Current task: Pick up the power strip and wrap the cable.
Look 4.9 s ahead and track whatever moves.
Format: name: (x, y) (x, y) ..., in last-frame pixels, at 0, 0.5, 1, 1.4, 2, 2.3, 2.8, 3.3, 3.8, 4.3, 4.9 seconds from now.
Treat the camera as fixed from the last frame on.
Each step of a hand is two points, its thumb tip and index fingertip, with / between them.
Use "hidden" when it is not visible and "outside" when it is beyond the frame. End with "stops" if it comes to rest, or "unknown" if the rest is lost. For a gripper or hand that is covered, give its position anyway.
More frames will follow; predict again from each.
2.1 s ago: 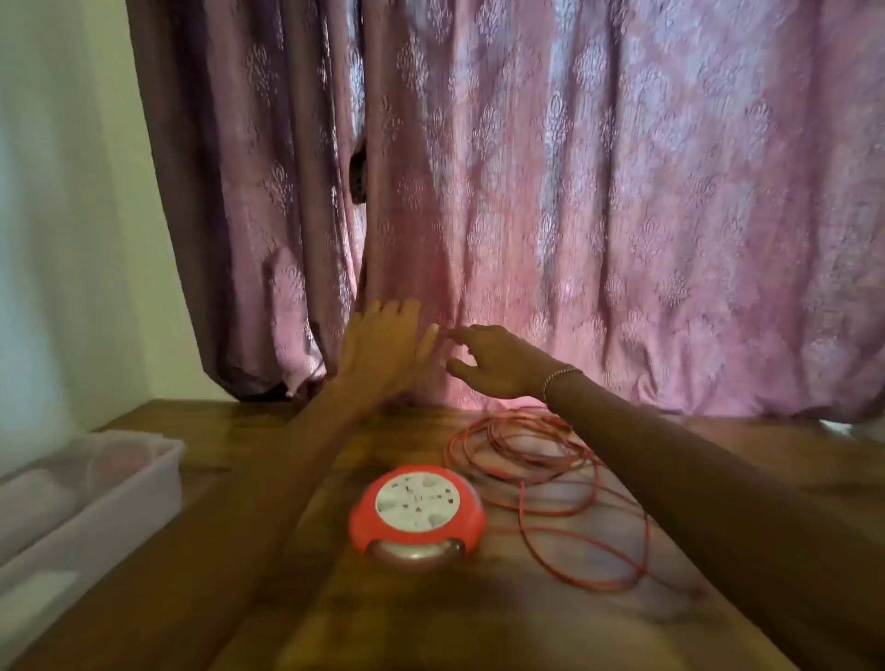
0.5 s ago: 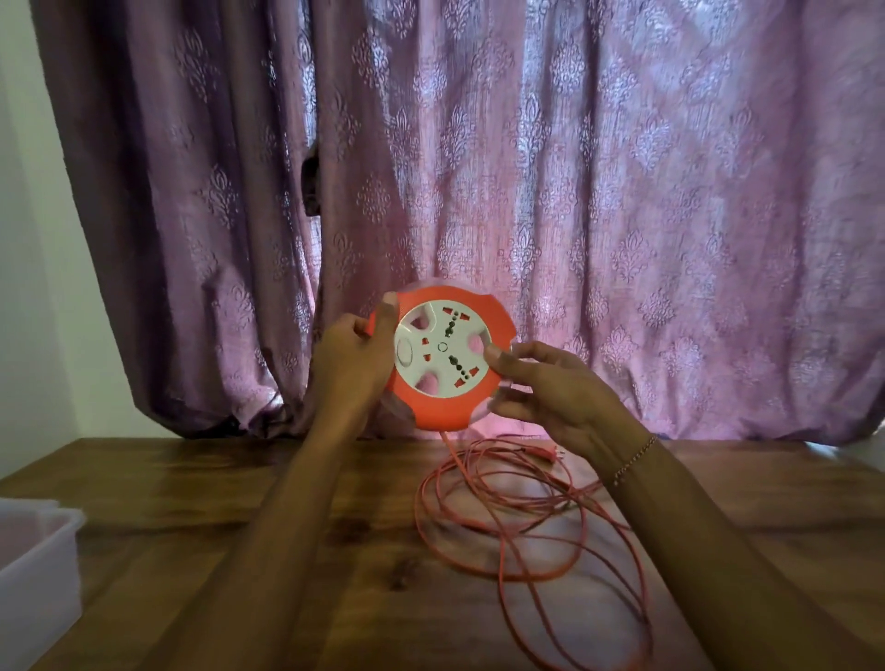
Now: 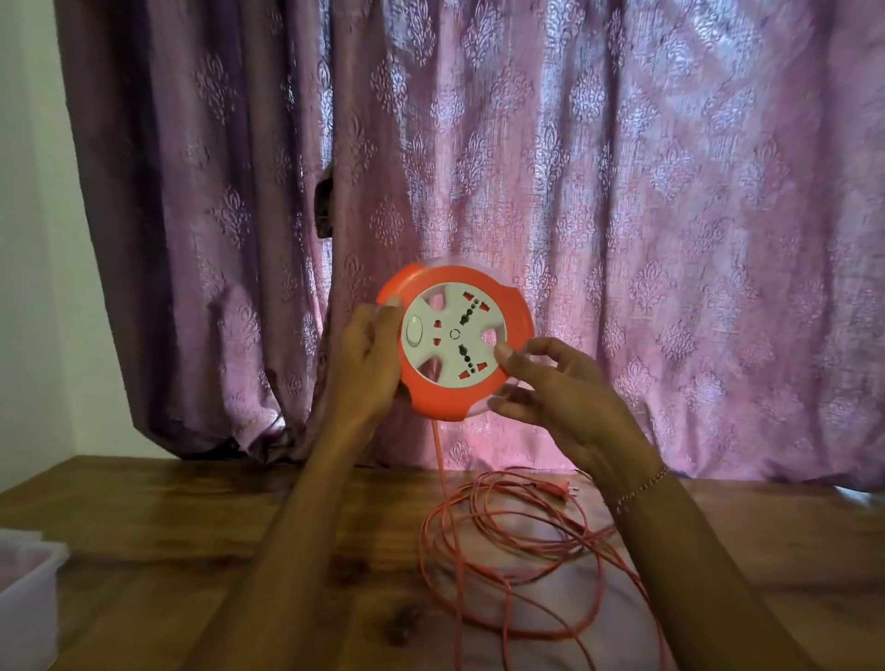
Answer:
orange and white extension cord reel: (455, 336) (434, 340) (451, 361) (452, 364) (462, 362) stops
left hand: (390, 294)/(399, 332) (370, 301)/(382, 338) (396, 312)/(392, 350) (409, 313)/(405, 355) stops
right hand: (496, 347)/(506, 350) (490, 340)/(508, 302) (480, 395)/(431, 390) (466, 396)/(430, 349) (476, 349)/(474, 332) (498, 414)/(435, 382) (471, 396)/(446, 339) (486, 360)/(468, 344) (480, 391)/(435, 354) (488, 362)/(467, 341) (460, 389)/(449, 326)

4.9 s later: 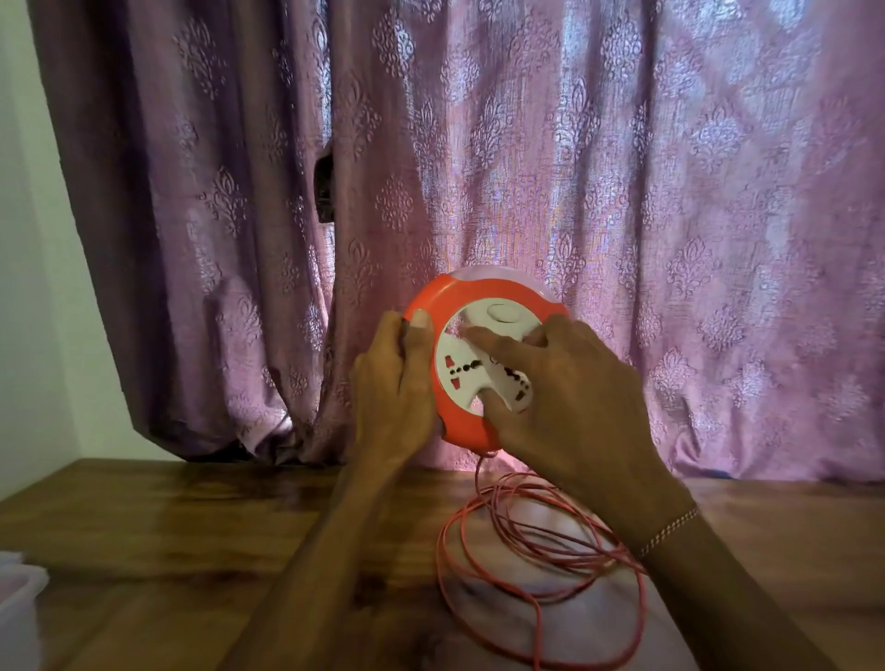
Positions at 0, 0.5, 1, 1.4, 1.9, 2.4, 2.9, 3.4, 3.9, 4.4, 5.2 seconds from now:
left hand: (420, 309)/(421, 349) (420, 313)/(422, 349) (411, 311)/(413, 351) (396, 305)/(404, 347) (410, 312)/(412, 357) (401, 307)/(412, 340) (407, 306)/(415, 340) (406, 307)/(415, 343) (412, 306)/(416, 347) stops
right hand: (481, 391)/(467, 317) (511, 364)/(482, 349) (466, 387)/(471, 318) (508, 360)/(469, 346) (505, 391)/(453, 343) (515, 363)/(480, 340) (502, 395)/(448, 345) (471, 352)/(484, 309) (502, 395)/(452, 379) (461, 381)/(475, 305) (511, 383)/(455, 368)

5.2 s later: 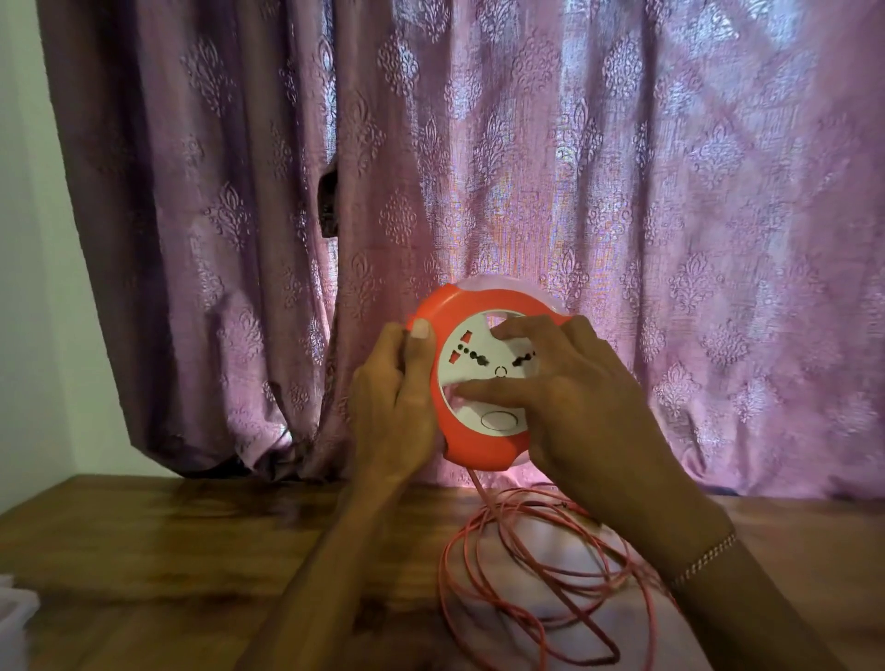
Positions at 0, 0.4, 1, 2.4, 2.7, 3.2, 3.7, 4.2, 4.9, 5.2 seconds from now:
right hand: (518, 400)/(460, 384) (466, 397)/(489, 321) (542, 409)/(462, 384) (502, 402)/(468, 332) (502, 361)/(504, 322) (510, 401)/(461, 384) (474, 386)/(497, 318) (522, 401)/(459, 377) (468, 372)/(509, 323) (512, 381)/(470, 366)

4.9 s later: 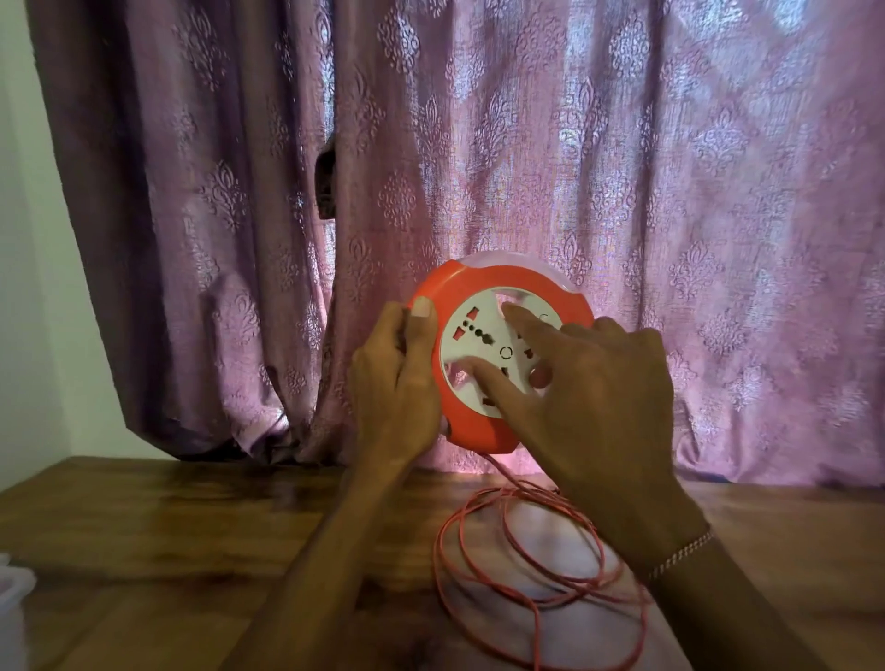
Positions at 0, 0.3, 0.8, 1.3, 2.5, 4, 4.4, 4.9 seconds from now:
right hand: (468, 355)/(509, 306) (513, 364)/(470, 348) (478, 378)/(495, 306) (523, 364)/(469, 349) (531, 386)/(458, 354) (461, 362)/(503, 296) (525, 388)/(460, 374) (470, 371)/(498, 299)

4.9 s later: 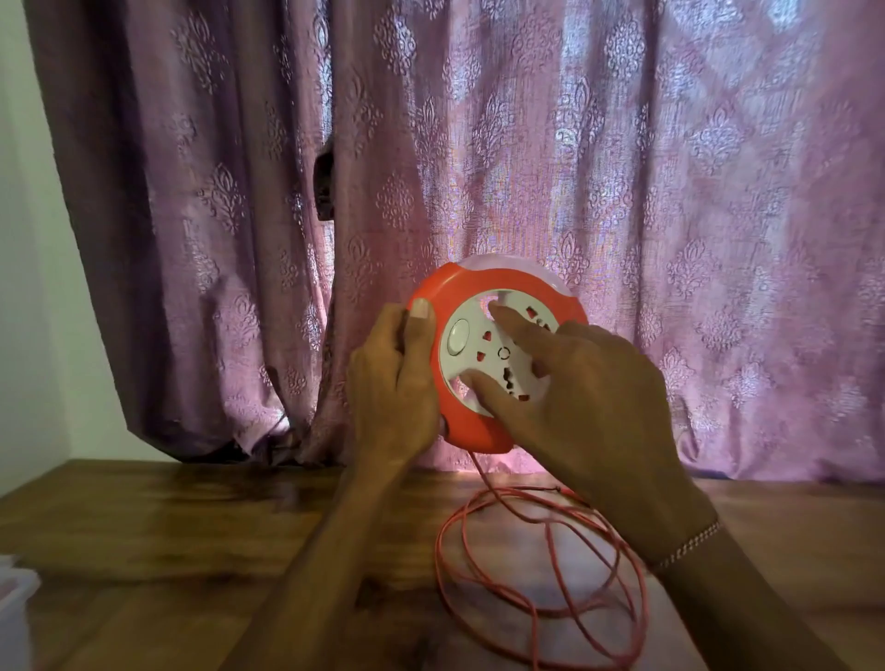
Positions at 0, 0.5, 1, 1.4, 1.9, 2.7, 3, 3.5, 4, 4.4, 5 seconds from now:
left hand: (417, 298)/(425, 347) (414, 298)/(421, 341) (424, 299)/(430, 348) (417, 301)/(427, 339) (419, 299)/(429, 339) (416, 298)/(426, 339) (423, 300)/(428, 346) (414, 299)/(428, 336) (424, 300)/(437, 347) (421, 300)/(436, 335) (424, 301)/(438, 333)
right hand: (469, 370)/(496, 298) (527, 385)/(465, 376) (475, 365)/(499, 299) (524, 366)/(479, 343) (530, 381)/(468, 362) (526, 396)/(464, 367) (513, 387)/(470, 329) (520, 354)/(493, 341) (524, 391)/(468, 347) (489, 351)/(514, 308) (527, 390)/(467, 349)

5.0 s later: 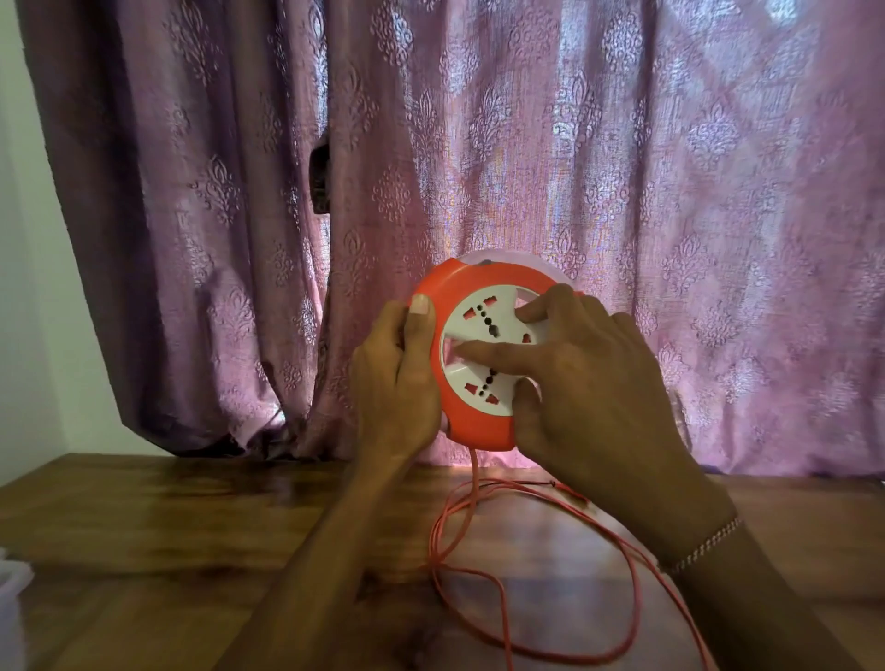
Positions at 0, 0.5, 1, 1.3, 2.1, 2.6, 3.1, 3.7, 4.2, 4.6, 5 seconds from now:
left hand: (418, 293)/(433, 326) (422, 294)/(434, 323) (412, 289)/(426, 319) (419, 291)/(424, 337) (414, 290)/(426, 328) (413, 287)/(419, 335) (407, 284)/(418, 325) (426, 291)/(425, 337) (421, 292)/(430, 336) (427, 293)/(429, 337) (425, 291)/(428, 343)
right hand: (520, 382)/(461, 342) (472, 350)/(507, 304) (531, 387)/(460, 356) (505, 385)/(466, 320) (530, 380)/(463, 362) (471, 374)/(484, 291) (512, 365)/(475, 370) (513, 399)/(460, 354) (511, 339)/(507, 309) (522, 405)/(468, 380) (467, 360)/(509, 297)

